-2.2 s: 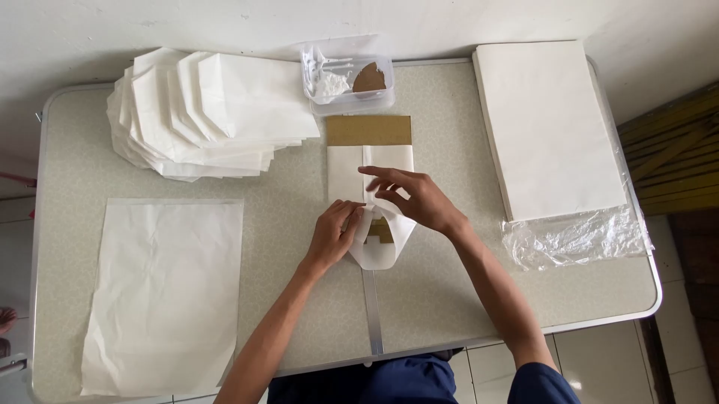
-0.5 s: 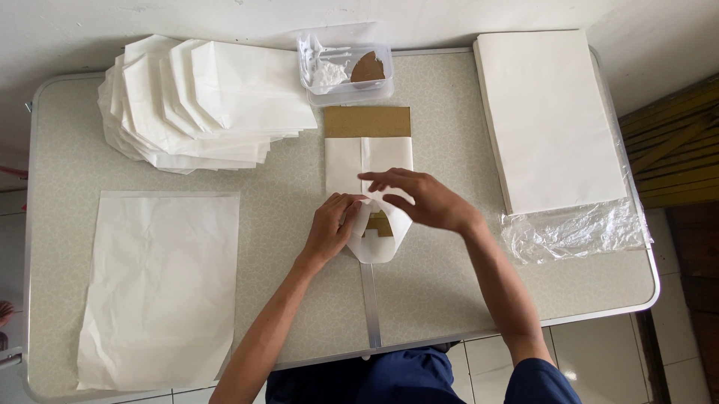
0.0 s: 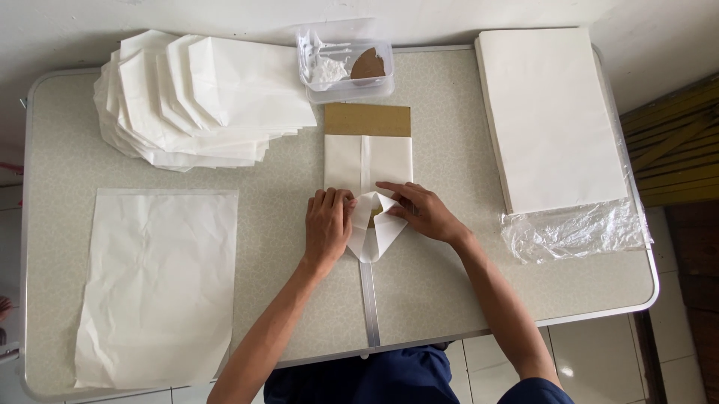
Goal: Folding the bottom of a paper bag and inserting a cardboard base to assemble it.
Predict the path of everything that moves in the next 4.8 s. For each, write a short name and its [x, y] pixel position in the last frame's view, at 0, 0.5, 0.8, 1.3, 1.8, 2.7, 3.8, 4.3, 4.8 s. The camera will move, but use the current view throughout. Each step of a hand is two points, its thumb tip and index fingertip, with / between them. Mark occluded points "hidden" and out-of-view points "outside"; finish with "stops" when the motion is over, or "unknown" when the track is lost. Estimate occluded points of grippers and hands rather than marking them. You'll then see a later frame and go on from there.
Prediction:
left hand: [354, 200]/[350, 201] [355, 196]/[343, 209] [370, 203]/[366, 187] [374, 204]/[387, 186] [372, 190]/[385, 180] [371, 182]/[374, 169] [377, 184]/[373, 179] [367, 180]/[374, 181] [369, 186]/[376, 167]
right hand: [389, 213]/[381, 184] [372, 209]/[373, 175] [372, 207]/[373, 173] [374, 215]/[376, 173] [374, 211]/[379, 172] stops

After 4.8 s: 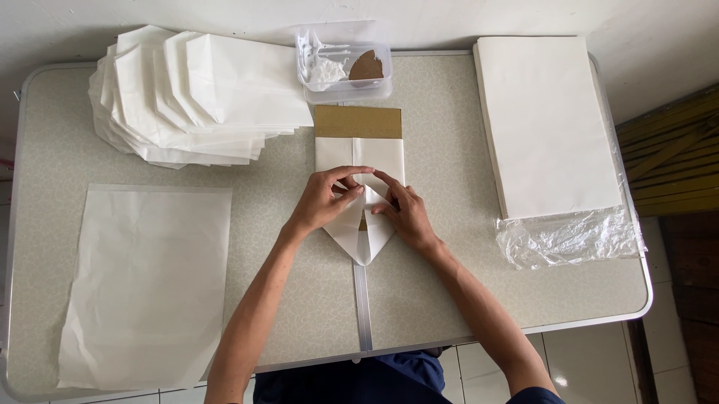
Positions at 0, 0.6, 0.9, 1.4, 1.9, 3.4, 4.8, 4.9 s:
left hand: [365, 189]/[372, 170] [371, 183]/[370, 183] [371, 179]/[366, 181] [342, 177]/[342, 164] [349, 210]/[352, 203] [362, 216]/[352, 184] [370, 224]/[370, 192] [370, 222]/[369, 191]
right hand: [371, 211]/[378, 171] [368, 209]/[376, 170] [368, 206]/[377, 169] [369, 200]/[381, 165] [379, 192]/[378, 163] [367, 195]/[382, 162] [435, 210]/[442, 149] [438, 203]/[442, 148]

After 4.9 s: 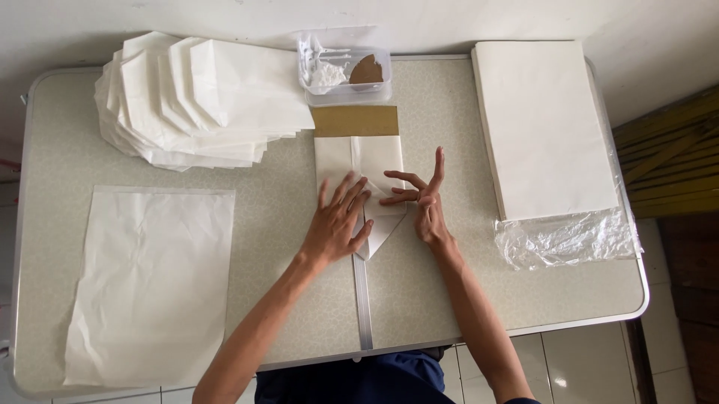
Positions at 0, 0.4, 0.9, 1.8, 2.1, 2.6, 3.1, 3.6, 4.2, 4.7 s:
left hand: [371, 224]/[370, 193] [376, 220]/[377, 192] [386, 222]/[380, 191] [386, 223]/[378, 186] [385, 225]/[378, 184] [350, 226]/[341, 204] [372, 237]/[341, 204] [364, 228]/[342, 198] [367, 241]/[354, 206] [372, 247]/[355, 205]
right hand: [438, 205]/[441, 151] [419, 210]/[420, 152] [405, 216]/[402, 165] [398, 206]/[393, 158] [396, 208]/[389, 160] [396, 207]/[391, 159] [359, 251]/[353, 190] [367, 214]/[369, 153] [347, 202]/[349, 160] [351, 195]/[364, 154]

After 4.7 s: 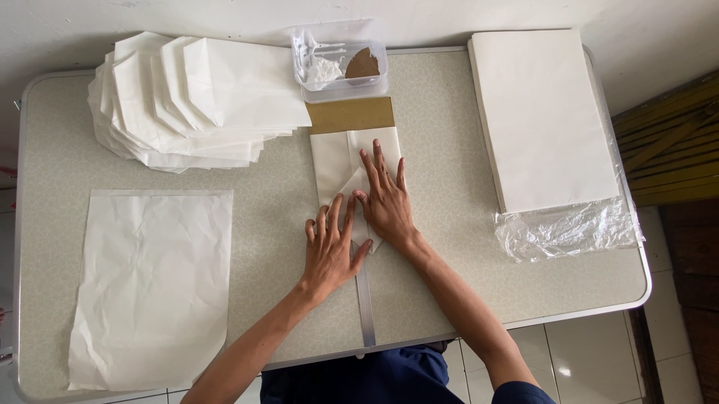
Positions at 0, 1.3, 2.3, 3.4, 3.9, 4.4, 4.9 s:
left hand: [372, 243]/[354, 201] [376, 254]/[375, 245] [383, 255]/[384, 238] [375, 236]/[376, 203] [373, 234]/[376, 204] [373, 234]/[374, 201] [366, 227]/[373, 204]
right hand: [349, 191]/[362, 150] [361, 184]/[370, 151] [364, 180]/[368, 155] [369, 179]/[368, 154] [319, 105]/[323, 78] [288, 86]/[303, 75] [317, 92]/[316, 67]

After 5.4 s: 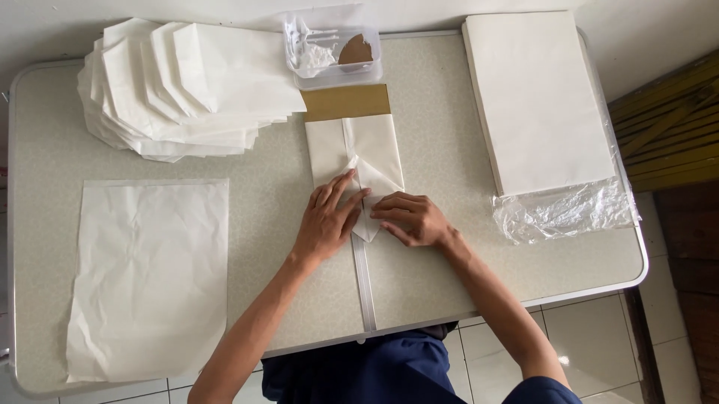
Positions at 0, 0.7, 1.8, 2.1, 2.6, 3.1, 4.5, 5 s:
left hand: [359, 209]/[370, 189] [359, 210]/[370, 190] [359, 211]/[368, 190] [359, 212]/[369, 189] [358, 210]/[359, 181] [353, 231]/[350, 215] stops
right hand: [379, 226]/[371, 219] [374, 251]/[373, 235] [367, 251]/[361, 236] [366, 253]/[365, 242] [384, 204]/[376, 180] [385, 217]/[380, 176] [382, 211]/[374, 200] [378, 224]/[365, 214]

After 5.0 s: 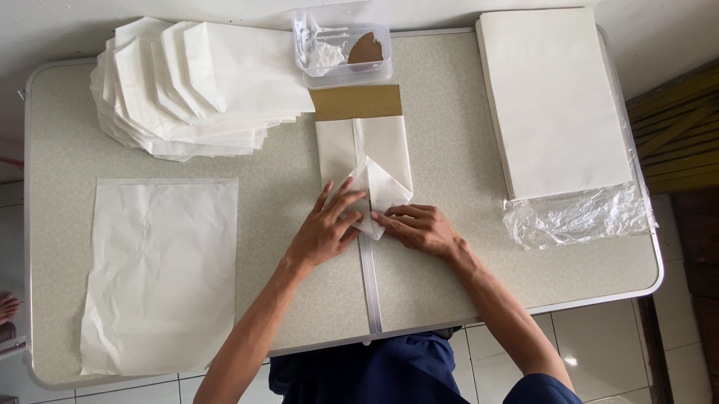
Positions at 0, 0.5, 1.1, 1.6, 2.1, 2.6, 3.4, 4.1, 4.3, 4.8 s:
left hand: [361, 230]/[359, 219] [359, 227]/[358, 223] [360, 223]/[359, 221] [363, 220]/[359, 222] [370, 222]/[367, 195] [363, 210]/[362, 187] [365, 211]/[361, 192] [367, 210]/[357, 207] [364, 206]/[356, 205] [358, 214]/[367, 205]
right hand: [386, 226]/[374, 217] [388, 221]/[377, 205] [387, 218]/[376, 201] [389, 220]/[381, 190] [386, 209]/[389, 169] [385, 205]/[389, 169] [383, 206]/[391, 171] [378, 201]/[386, 170] stops

